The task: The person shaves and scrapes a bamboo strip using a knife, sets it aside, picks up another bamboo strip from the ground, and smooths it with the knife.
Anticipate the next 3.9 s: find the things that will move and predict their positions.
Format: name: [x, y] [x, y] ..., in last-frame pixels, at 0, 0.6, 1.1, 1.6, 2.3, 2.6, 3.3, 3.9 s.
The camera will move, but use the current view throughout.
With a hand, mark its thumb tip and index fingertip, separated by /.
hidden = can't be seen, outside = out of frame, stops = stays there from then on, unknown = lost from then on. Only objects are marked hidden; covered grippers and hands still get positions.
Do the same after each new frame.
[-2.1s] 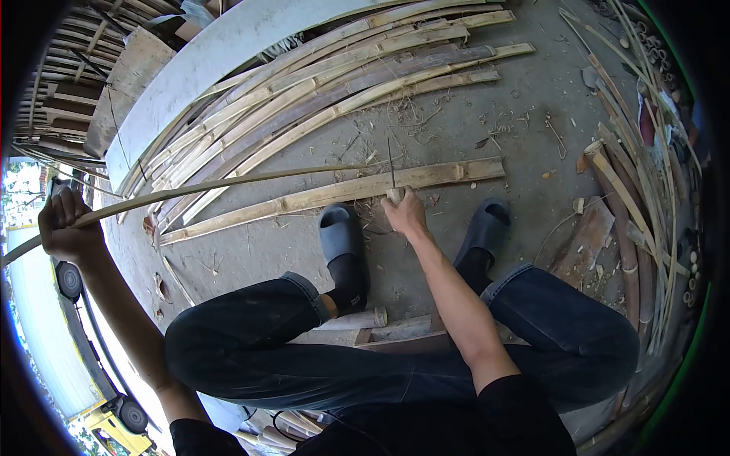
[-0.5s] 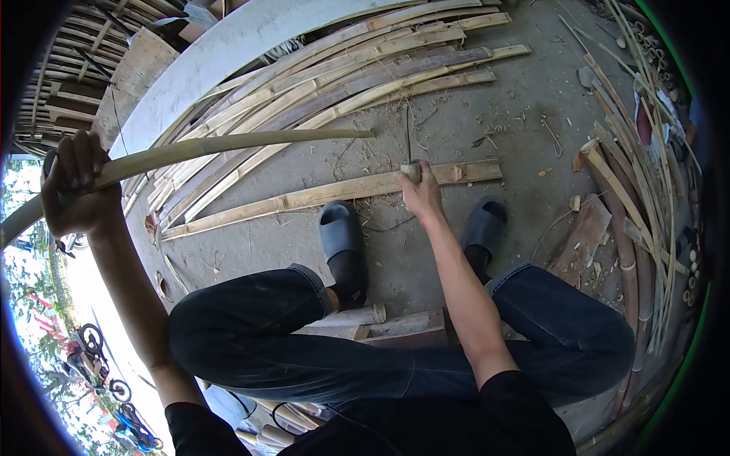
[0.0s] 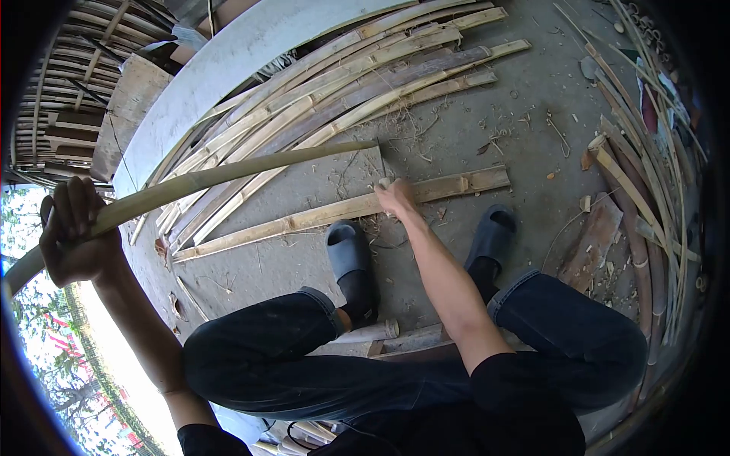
long green bamboo strip: [196, 181] [184, 205] [197, 214] [199, 211] [199, 201] [197, 203] [202, 193] [203, 182]
curved knife with wooden handle: [383, 173] [393, 152] [379, 187] [392, 190] [385, 160] [383, 198] [371, 191] [372, 155]
left hand: [56, 219]/[61, 233] [46, 235]/[54, 253] [48, 243]/[55, 260] [54, 237]/[58, 250] [42, 226]/[55, 235] [42, 219]/[57, 239] [51, 215]/[59, 221] [38, 212]/[51, 204]
right hand: [375, 190]/[387, 188] [381, 172]/[394, 172] [372, 210]/[386, 199] [383, 207]/[394, 206] [376, 185]/[383, 183] [379, 213]/[385, 212] [372, 203]/[383, 194] [368, 188]/[378, 182]

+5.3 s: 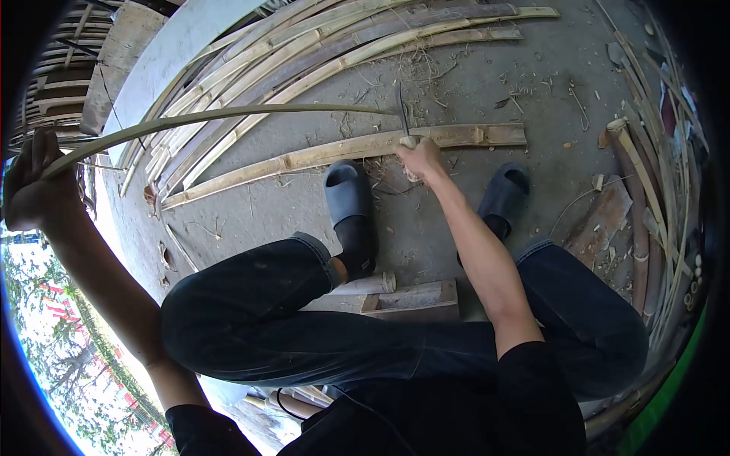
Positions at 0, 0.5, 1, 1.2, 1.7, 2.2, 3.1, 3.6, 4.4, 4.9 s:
long green bamboo strip: [192, 117] [190, 115] [194, 117] [192, 119] [194, 120] [190, 125] [183, 122] [153, 129] [92, 162] [72, 139]
curved knife with wooden handle: [406, 128] [395, 91] [403, 113] [387, 116] [409, 120] [395, 139] [409, 119] [383, 141] [402, 114] [408, 117]
right hand: [394, 148]/[406, 149] [380, 131]/[391, 128] [390, 139]/[397, 139] [380, 144]/[389, 147] [390, 149]/[399, 151] [384, 158]/[396, 160] [392, 145]/[398, 147] [380, 151]/[389, 148] [384, 144]/[392, 150] [387, 139]/[388, 144]

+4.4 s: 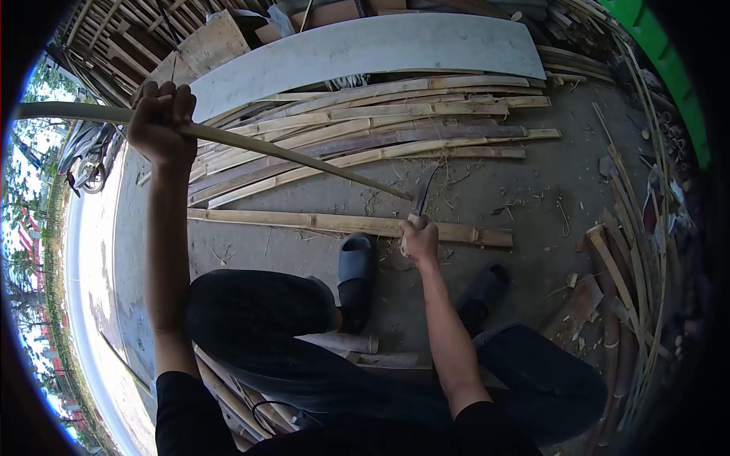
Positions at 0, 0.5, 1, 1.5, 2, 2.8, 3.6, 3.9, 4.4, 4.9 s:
long green bamboo strip: [222, 137] [215, 108] [246, 135] [239, 138] [245, 142] [253, 154] [231, 176] [236, 177] [246, 177] [256, 178]
curved knife with wooden handle: [421, 205] [427, 208] [310, 191] [296, 187] [354, 189] [343, 187] [381, 217] [336, 207] [364, 191] [385, 187]
left hand: [162, 95]/[152, 113] [121, 74]/[164, 54] [102, 86]/[145, 82] [105, 92]/[139, 84] [94, 99]/[135, 89] [97, 102]/[126, 98] [90, 153]/[119, 151] [107, 147]/[115, 156] [98, 137]/[110, 141] [107, 134]/[115, 148]
right hand: [402, 225]/[406, 232] [408, 220]/[407, 225] [319, 229]/[336, 218] [304, 224]/[325, 211] [352, 219]/[366, 215] [347, 216]/[360, 210] [379, 237]/[392, 227] [325, 230]/[338, 220] [351, 218]/[361, 215] [368, 214]/[378, 214]

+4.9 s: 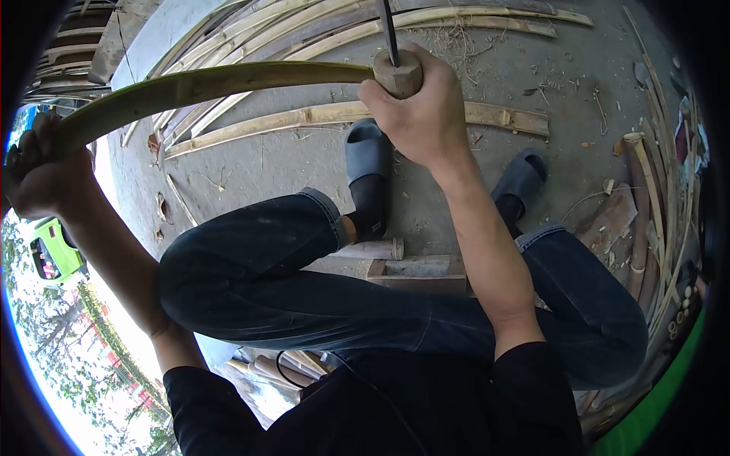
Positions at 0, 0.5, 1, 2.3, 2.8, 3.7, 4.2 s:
long green bamboo strip: [200, 85] [197, 77] [204, 73] [213, 61] [207, 61] [203, 65] [196, 68]
curved knife with wooden handle: [392, 50] [370, 46] [451, 48] [401, 87] [391, 66] [470, 81] [306, 90]
right hand: [372, 92]/[387, 90] [364, 86]/[380, 82] [401, 73]/[417, 70] [398, 114]/[408, 108] [387, 100]/[399, 91] [450, 93]/[451, 99] [314, 123]/[345, 109]

